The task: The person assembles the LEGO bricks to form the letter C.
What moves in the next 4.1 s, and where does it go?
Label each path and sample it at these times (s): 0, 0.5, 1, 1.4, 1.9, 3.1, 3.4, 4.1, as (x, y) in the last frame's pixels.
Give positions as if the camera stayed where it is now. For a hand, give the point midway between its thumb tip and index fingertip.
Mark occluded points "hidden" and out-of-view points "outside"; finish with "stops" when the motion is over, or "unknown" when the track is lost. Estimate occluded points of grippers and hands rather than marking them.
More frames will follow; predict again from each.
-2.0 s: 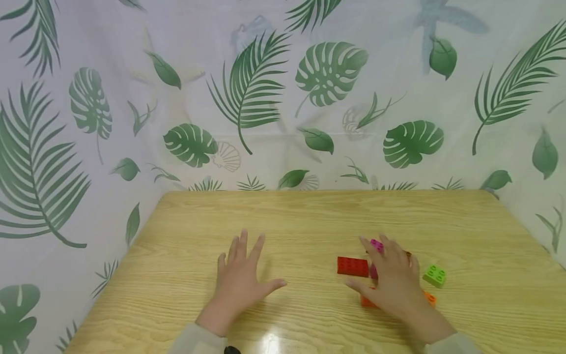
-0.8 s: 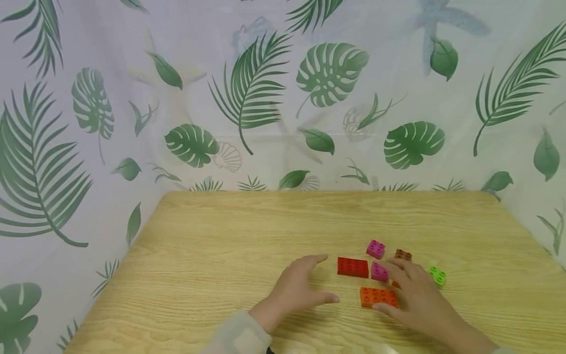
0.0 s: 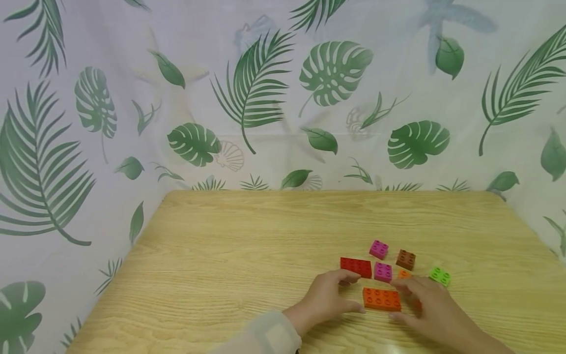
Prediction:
long orange 2x4 brick: (382, 299) (382, 298) (382, 298) (370, 290) (341, 287) (306, 288) stops
left hand: (365, 283) (372, 286) (371, 285) (361, 279) (335, 276) (304, 277) stops
right hand: (388, 288) (388, 289) (388, 288) (378, 281) (352, 277) (320, 279) (320, 279) (330, 275)

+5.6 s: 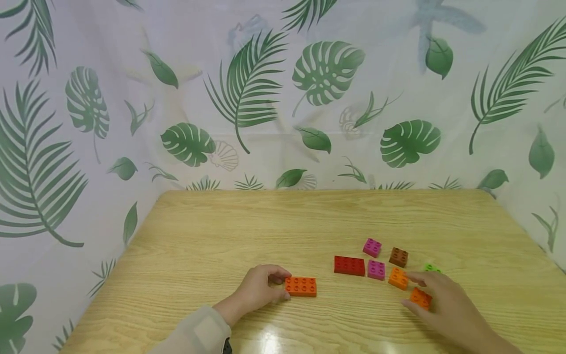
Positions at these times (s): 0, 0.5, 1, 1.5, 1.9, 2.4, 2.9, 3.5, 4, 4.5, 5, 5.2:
small orange 2x2 brick: (420, 298) (420, 299) (419, 295) (396, 288) (366, 285) (336, 286) (321, 283) (316, 282) stops
right hand: (400, 279) (414, 288) (413, 285) (393, 280) (366, 277) (337, 277) (325, 274) (320, 273) (321, 274) (324, 271) (344, 271) (355, 270)

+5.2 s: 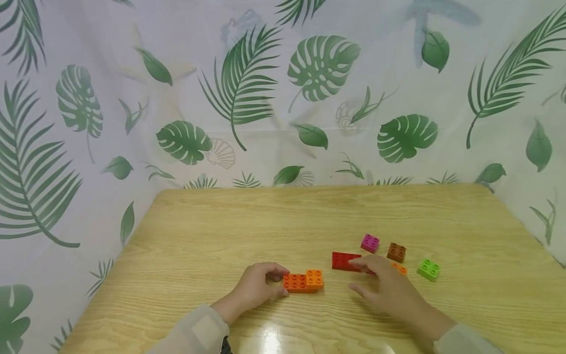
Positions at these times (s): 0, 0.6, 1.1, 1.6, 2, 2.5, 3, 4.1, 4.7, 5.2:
small orange 2x2 brick: (400, 269) (400, 269) (397, 272) (397, 272) (396, 272) (380, 269) (352, 264) (292, 270) (283, 276) (282, 277)
right hand: (352, 266) (387, 263) (395, 262) (396, 265) (393, 265) (379, 264) (354, 259) (300, 264) (292, 268) (291, 269)

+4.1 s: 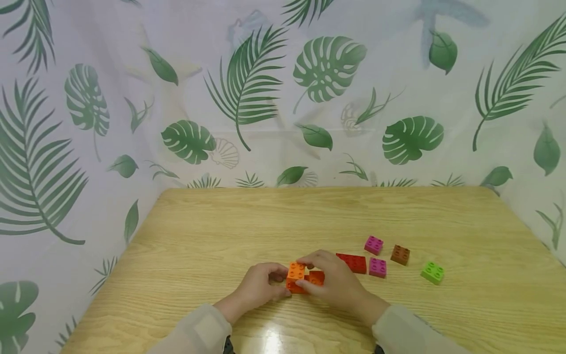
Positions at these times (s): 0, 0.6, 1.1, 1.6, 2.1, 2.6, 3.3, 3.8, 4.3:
small orange 2x2 brick: (296, 271) (287, 277) stops
right hand: (304, 265) (296, 269) (295, 270) (294, 270) (294, 271) (294, 271) (315, 264) (343, 262) (376, 259)

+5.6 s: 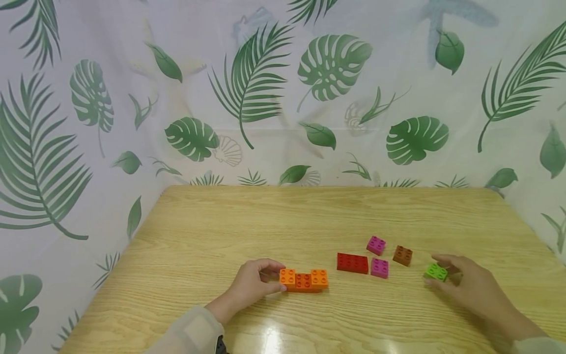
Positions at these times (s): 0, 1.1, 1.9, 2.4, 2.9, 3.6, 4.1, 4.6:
lime green 2x2 brick: (436, 272) (405, 258) (343, 263) (314, 266) (293, 271) (287, 272) stops
right hand: (423, 260) (400, 253) (344, 257) (316, 260) (298, 264) (293, 266) stops

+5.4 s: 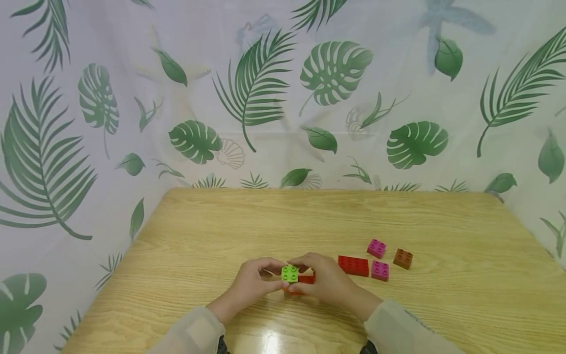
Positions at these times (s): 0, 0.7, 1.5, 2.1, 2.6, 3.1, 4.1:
brown 2x2 brick: (402, 259) (402, 259) (402, 259) (402, 259) (402, 259) (403, 257) (368, 251)
right hand: (296, 268) (321, 265) (362, 261) (386, 259) (401, 255) (399, 251) (368, 248)

